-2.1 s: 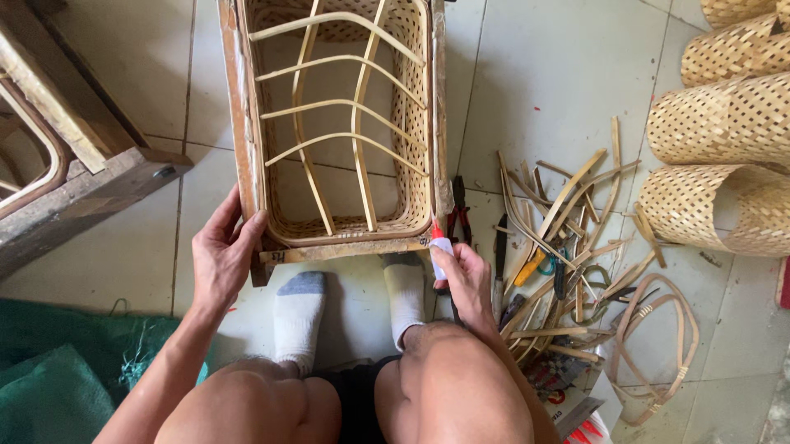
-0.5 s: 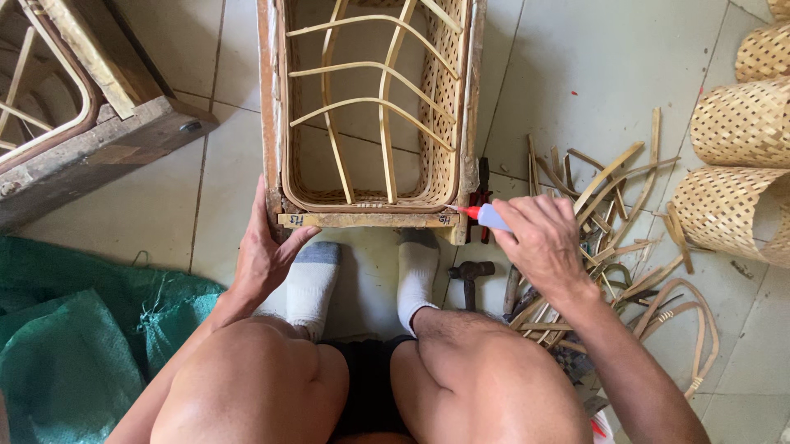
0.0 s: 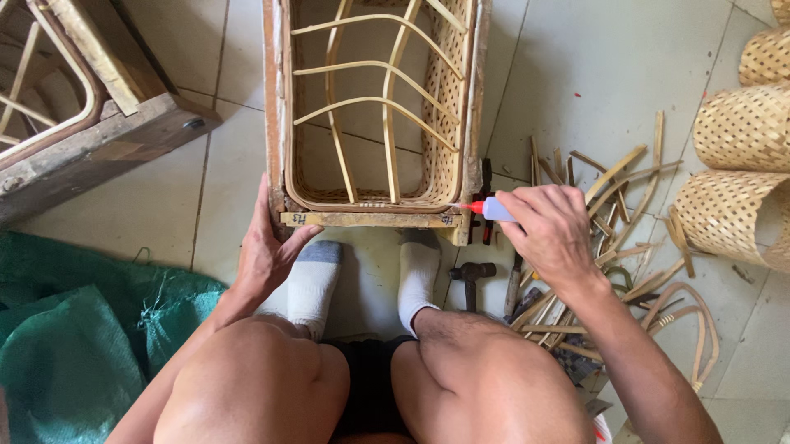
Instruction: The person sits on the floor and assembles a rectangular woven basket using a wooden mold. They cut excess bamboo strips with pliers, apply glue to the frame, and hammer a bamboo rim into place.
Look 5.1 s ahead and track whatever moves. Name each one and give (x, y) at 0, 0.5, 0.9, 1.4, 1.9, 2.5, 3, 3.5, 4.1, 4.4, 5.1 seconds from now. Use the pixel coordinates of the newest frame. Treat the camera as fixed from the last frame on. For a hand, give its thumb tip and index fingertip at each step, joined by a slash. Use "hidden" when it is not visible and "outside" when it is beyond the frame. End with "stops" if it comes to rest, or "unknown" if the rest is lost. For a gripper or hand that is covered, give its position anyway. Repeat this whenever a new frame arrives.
small glue bottle with red nozzle: (496, 210) (442, 222) (423, 224) (400, 225) (384, 221) (365, 223) (347, 225) (341, 151) (284, 136) (281, 135) (277, 113)
wooden mold with woven basket: (377, 99) (378, 96) (374, 98) (375, 93) (371, 92) (372, 84) stops
right hand: (498, 220)/(500, 197) (444, 233)/(444, 208) (425, 234)/(424, 209) (402, 237)/(402, 211) (385, 232)/(382, 208) (369, 234)/(366, 213) (346, 232)/(347, 216) (350, 156)/(333, 132) (293, 124)/(272, 117) (289, 122)/(270, 115) (277, 95)/(265, 88)

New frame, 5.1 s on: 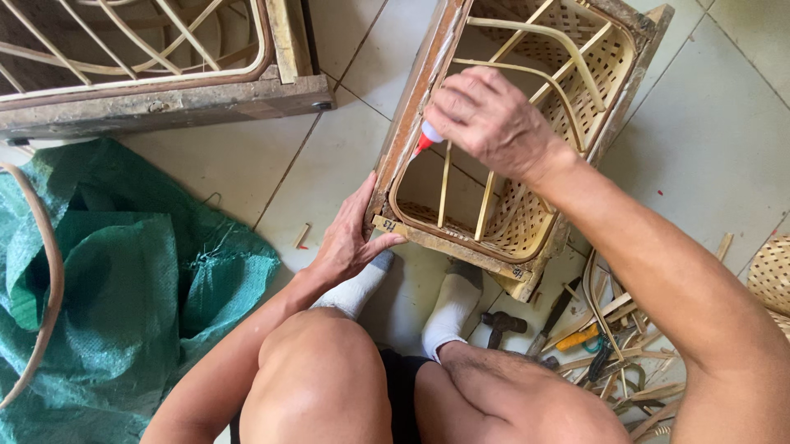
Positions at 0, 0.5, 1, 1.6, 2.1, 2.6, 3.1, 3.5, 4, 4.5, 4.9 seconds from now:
small glue bottle with red nozzle: (432, 130) (457, 101) (459, 84) (477, 55) (502, 16) (499, 4) outside outside outside outside outside
right hand: (440, 114)/(433, 104) (473, 93)/(458, 80) (469, 65)/(467, 59) (497, 45)/(485, 34) outside outside outside outside outside outside outside

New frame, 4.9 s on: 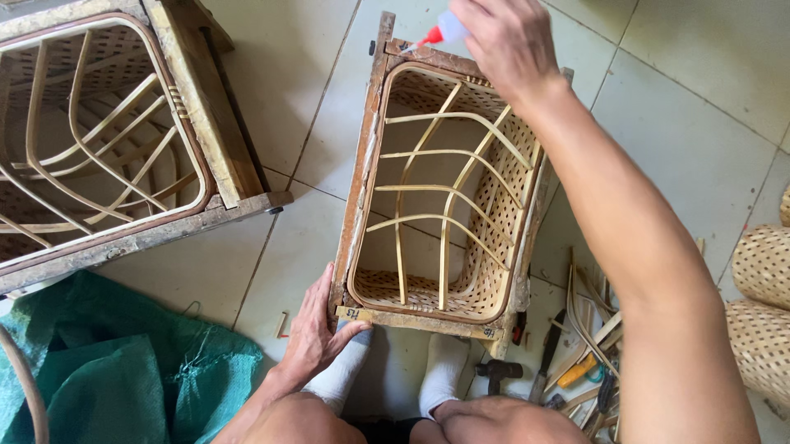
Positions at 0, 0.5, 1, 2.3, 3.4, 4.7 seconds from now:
small glue bottle with red nozzle: (448, 27) (470, 82) (498, 84) (566, 172) (527, 284) (503, 332)
right hand: (466, 18)/(462, 15) (476, 95)/(480, 76) (502, 94)/(509, 83) (560, 179)/(560, 177) (530, 282)/(519, 284) (501, 334)/(499, 340)

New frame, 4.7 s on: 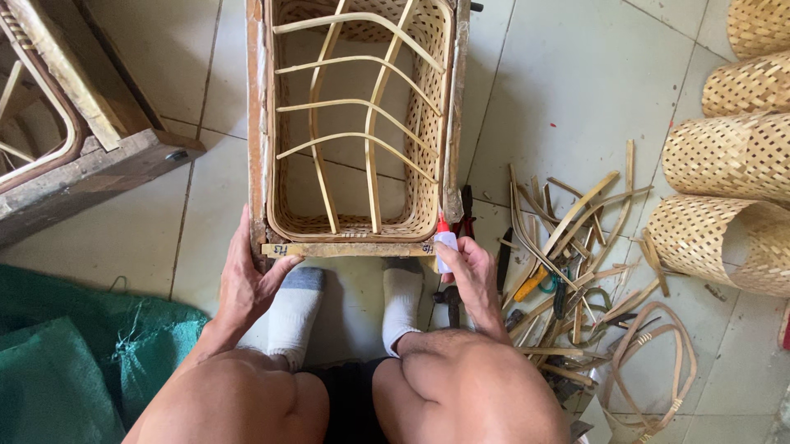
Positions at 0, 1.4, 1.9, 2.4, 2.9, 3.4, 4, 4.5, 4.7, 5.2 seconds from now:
small glue bottle with red nozzle: (444, 247) (432, 251) (417, 249) (374, 246) (330, 187) (256, 167) (260, 128) (265, 77) (260, 77) (276, 2)
left hand: (297, 258)/(245, 206) (280, 242)/(252, 198) (279, 242)/(250, 197) (276, 246)/(247, 202) (256, 233)/(252, 203) stops
right hand: (442, 248)/(444, 257) (436, 261)/(433, 234) (425, 258)/(420, 233) (384, 256)/(376, 230) (352, 192)/(332, 165) (279, 157)/(258, 145) (278, 111)/(264, 100) (280, 59)/(265, 53) (282, 58)/(261, 52) outside

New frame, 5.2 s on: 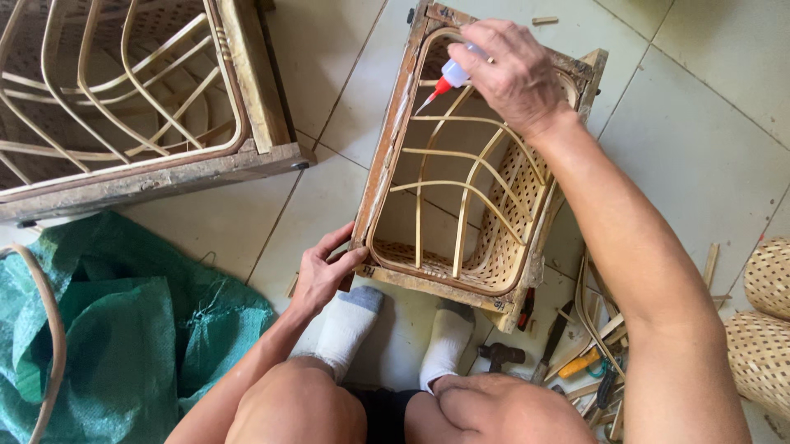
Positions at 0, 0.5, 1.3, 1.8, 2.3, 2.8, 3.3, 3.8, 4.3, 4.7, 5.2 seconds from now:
small glue bottle with red nozzle: (454, 73) (459, 49) (462, 18) (609, 58) (624, 237) (642, 208) (646, 197) (649, 232) (669, 227) stops
wooden mold with woven basket: (476, 164) (472, 168) (470, 172) (466, 181) (448, 180) (444, 180) (432, 182) (419, 181) (419, 175) (445, 177) (630, 128)
left hand: (363, 251)/(356, 225) (362, 251)/(355, 225) (363, 253)/(358, 225) (356, 242)/(356, 222) (388, 37)/(398, 67) (402, 6)/(418, 33) (403, 5)/(406, 38) (399, 2)/(391, 32) (402, 2)/(397, 29) outside/(442, 22) (383, 95)/(436, 29)
right hand: (467, 61)/(461, 54) (472, 34)/(462, 28) (482, 4)/(470, 0) (594, 74)/(618, 51) (615, 228)/(633, 231) (586, 165)/(576, 161) (618, 200)/(654, 199) (631, 222)/(650, 231) (571, 182)/(552, 183) (583, 106)/(542, 104) outside/(749, 213)

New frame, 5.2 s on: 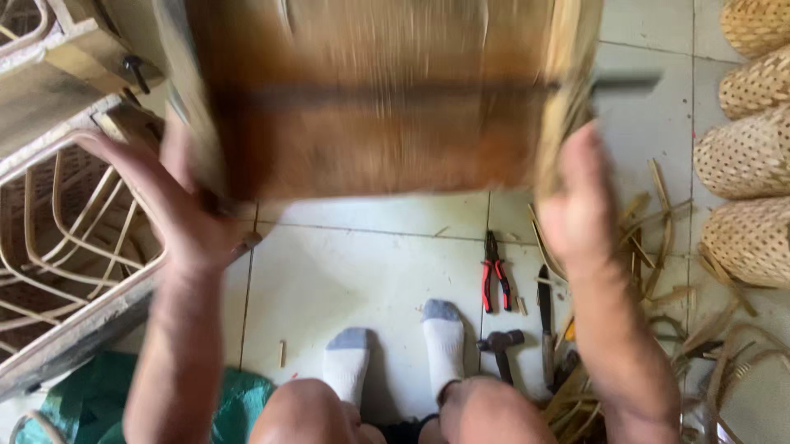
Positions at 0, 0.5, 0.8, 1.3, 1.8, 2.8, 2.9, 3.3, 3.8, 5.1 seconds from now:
wooden mold with woven basket: (383, 92) (372, 179) (376, 190) stops
knife with dark blade and wooden handle: (547, 327) (547, 327) (547, 327) (561, 326) (505, 333) (472, 333) (429, 346) (403, 368) (352, 358) (211, 173)
left hand: (116, 174)/(189, 97) (321, 306)/(309, 289) (327, 350)/(273, 291) (431, 310)/(430, 272) (437, 298)/(438, 265) (344, 285)/(340, 255) (291, 277)/(282, 252) (296, 284)/(297, 258) (319, 281)/(289, 248) (315, 276)/(276, 244)
right hand: (583, 133)/(549, 106) (445, 302)/(458, 312) (530, 309)/(540, 299) (555, 338)/(559, 325) (482, 340)/(477, 301) (462, 349)/(452, 307) (417, 359)/(404, 317) (338, 343)/(341, 315) (332, 359)/(330, 319) (248, 216)/(260, 217)

